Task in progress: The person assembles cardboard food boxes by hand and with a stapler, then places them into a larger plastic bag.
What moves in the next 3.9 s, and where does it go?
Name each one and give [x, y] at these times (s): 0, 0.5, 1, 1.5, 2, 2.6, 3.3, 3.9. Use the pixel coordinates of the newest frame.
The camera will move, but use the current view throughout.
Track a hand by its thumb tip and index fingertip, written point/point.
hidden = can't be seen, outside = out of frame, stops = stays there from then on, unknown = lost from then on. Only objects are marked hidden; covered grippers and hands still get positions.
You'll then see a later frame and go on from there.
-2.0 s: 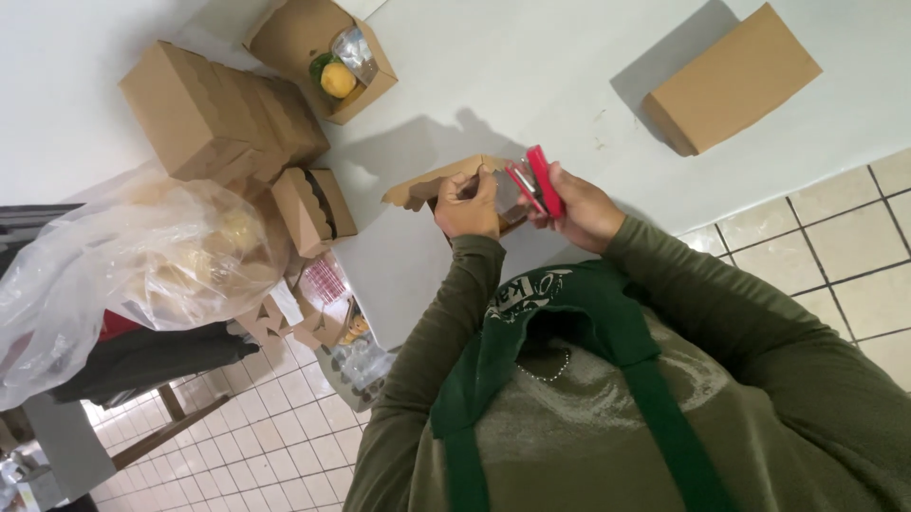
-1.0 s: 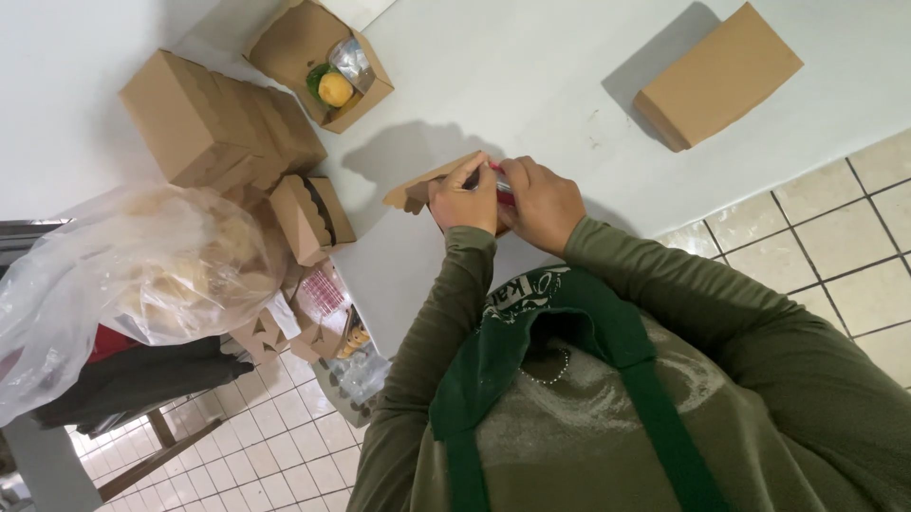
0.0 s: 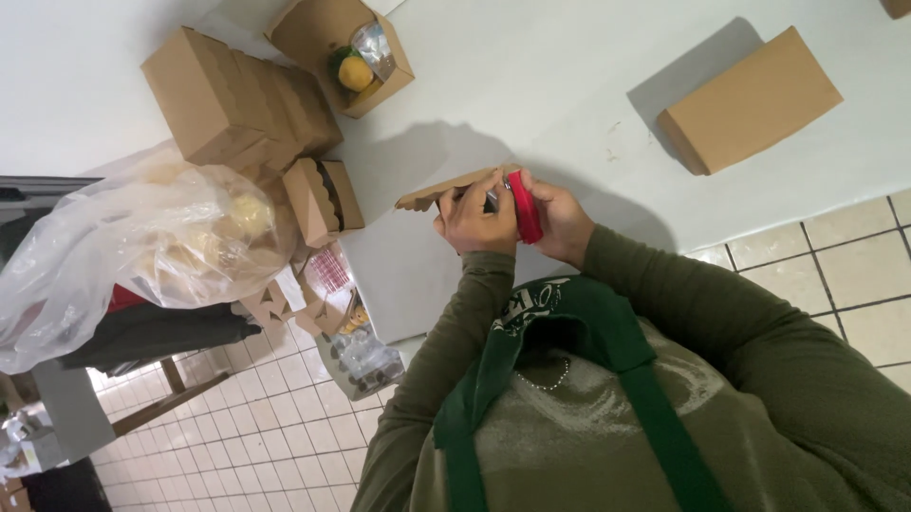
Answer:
red stapler: [522, 206] [519, 202] [515, 201] [512, 203] [524, 218] [495, 213] [393, 153] [413, 190]
cardboard food box: [455, 198] [452, 205] [469, 220] [468, 224] [469, 228] [442, 193] [444, 202] [437, 206]
left hand: [502, 187]/[497, 175] [498, 191]/[496, 163] [491, 190]/[502, 168] [496, 194]/[500, 164] [507, 192]/[522, 178] [386, 206]/[364, 185] [408, 173]/[387, 157] [406, 184]/[398, 173]
right hand: [527, 170]/[497, 179] [522, 168]/[503, 192] [518, 164]/[498, 193] [515, 165]/[500, 190] [522, 189]/[509, 195] [478, 220]/[488, 207] [396, 155]/[391, 141] [418, 184]/[407, 173]

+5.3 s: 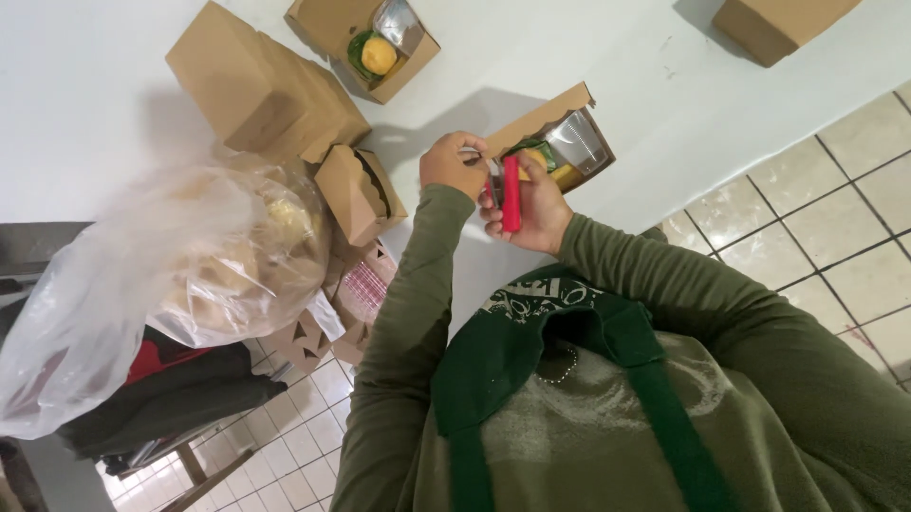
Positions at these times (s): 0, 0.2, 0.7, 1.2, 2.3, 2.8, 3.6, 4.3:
red stapler: [508, 193] [502, 190] [505, 195] [518, 196] [650, 77] stops
cardboard food box: [552, 148] [553, 145] [553, 145] [553, 141] [543, 126] [548, 153] [549, 162] [550, 161]
left hand: [482, 156]/[482, 146] [480, 159]/[484, 149] [516, 175]/[484, 146] [515, 160]/[492, 139] [495, 122]/[465, 92] [499, 188]/[506, 176] [528, 206]/[507, 197] [527, 206]/[508, 199]
right hand: [526, 149]/[494, 181] [514, 148]/[490, 171] [511, 150]/[485, 160] [509, 151]/[489, 160] [602, 64]/[609, 28] [605, 161]/[591, 147] [601, 161]/[598, 157] [598, 164]/[604, 153]

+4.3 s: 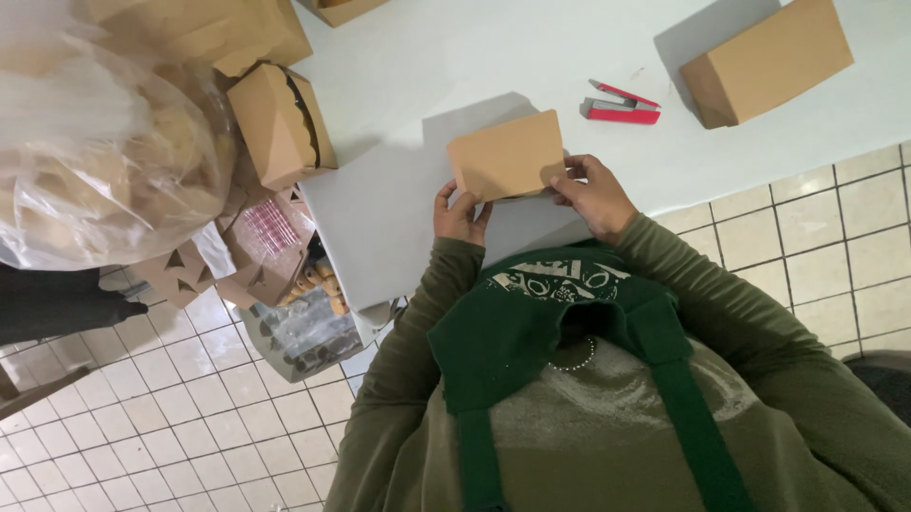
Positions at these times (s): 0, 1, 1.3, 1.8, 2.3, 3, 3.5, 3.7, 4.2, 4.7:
cardboard food box: [507, 156] [504, 157] [507, 153] [635, 149] [796, 53] outside outside outside outside hidden
cardboard food box: [767, 61] [767, 61] [767, 61] [767, 61] [726, 58] outside outside outside outside hidden
left hand: [473, 197]/[455, 182] [479, 186]/[461, 185] [483, 183]/[463, 160] [608, 189]/[569, 149] [775, 93]/[689, 57] outside outside outside outside [664, 13]/outside
right hand: [554, 178]/[560, 166] [547, 183]/[561, 158] [546, 177]/[555, 131] [701, 156]/[747, 104] [867, 36]/[877, 15] outside outside outside outside outside

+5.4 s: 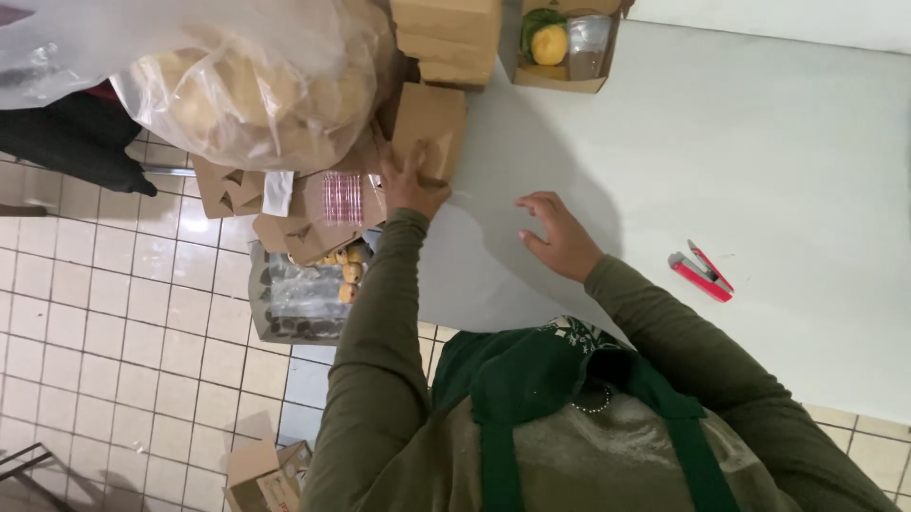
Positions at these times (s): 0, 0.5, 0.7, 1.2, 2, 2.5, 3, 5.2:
cardboard food box: [427, 132] [527, 214] [527, 210] [522, 213] [525, 221] [528, 219] [534, 213] outside
left hand: [446, 188]/[419, 140] [494, 260]/[475, 212] [485, 224]/[470, 210] [489, 229]/[470, 216] [487, 235]/[470, 222] [493, 241]/[462, 208] [501, 226]/[493, 208] [624, 244]/[622, 238]
right hand: [523, 236]/[519, 204] [560, 211]/[579, 199] [571, 214]/[582, 202] [563, 230]/[572, 215] [566, 243]/[579, 229] [576, 242]/[595, 212] [567, 228]/[575, 206] unknown

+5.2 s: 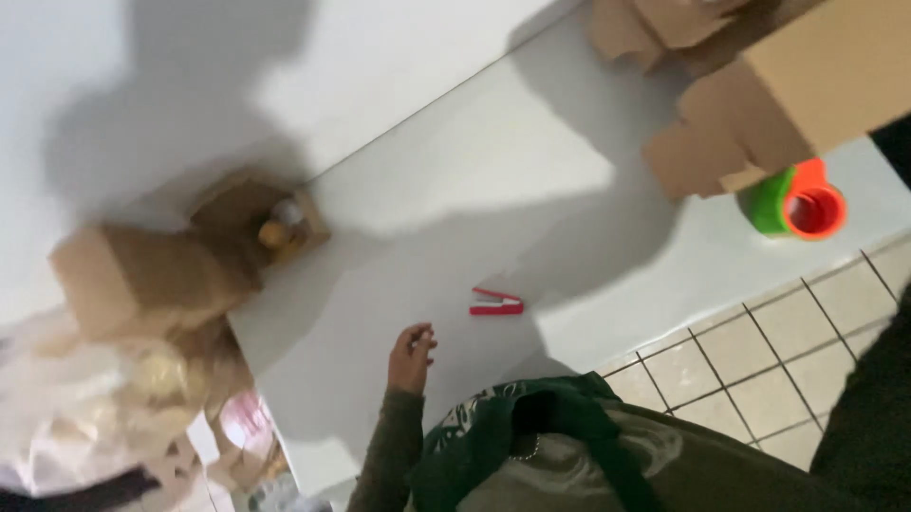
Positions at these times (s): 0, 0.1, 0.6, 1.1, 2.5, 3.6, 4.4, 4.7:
cardboard food box: [263, 220] [263, 220] [254, 233] [309, 308] [366, 380] stops
left hand: [423, 337]/[425, 328] [394, 328]/[395, 321] [301, 282]/[280, 255] [368, 358]/[352, 338] [359, 393]/[361, 397] [365, 396]/[364, 391] [373, 405]/[369, 409] [373, 404]/[368, 409]

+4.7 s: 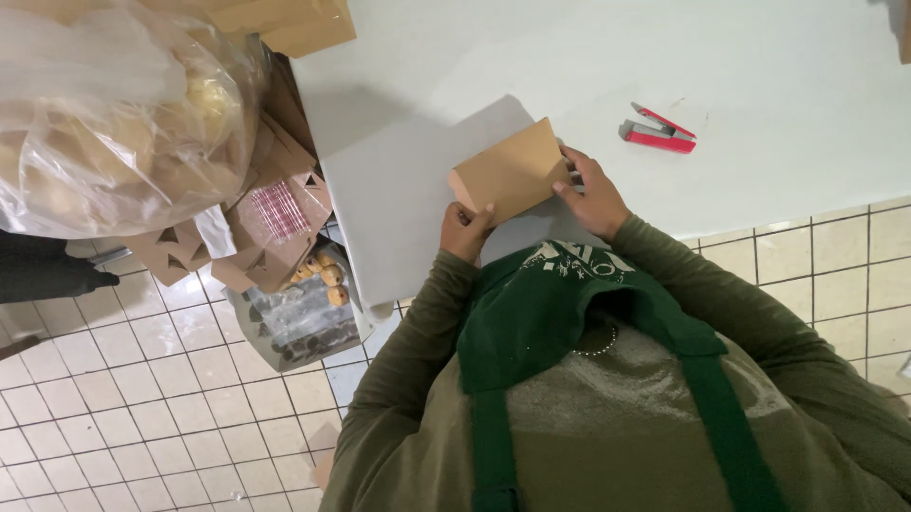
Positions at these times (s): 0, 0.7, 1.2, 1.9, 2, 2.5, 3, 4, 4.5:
cardboard food box: [510, 172] [507, 171] [505, 172] [556, 202] [602, 202] outside outside outside hidden
orange and green tape dispenser: hidden hidden hidden outside outside outside outside [862, 127] [718, 12]
left hand: [489, 207]/[474, 214] [488, 215]/[469, 206] [486, 216]/[454, 194] [511, 197]/[497, 195] [552, 198]/[533, 196] [809, 178]/[804, 171] [852, 171]/[845, 157] [605, 127]/[596, 119] [293, 125]/[294, 119]
right hand: [558, 186]/[564, 145] [556, 186]/[564, 148] [553, 189]/[564, 146] [608, 200]/[599, 174] [668, 204]/[659, 180] outside outside [846, 169]/[863, 145] [713, 61]/[712, 43]

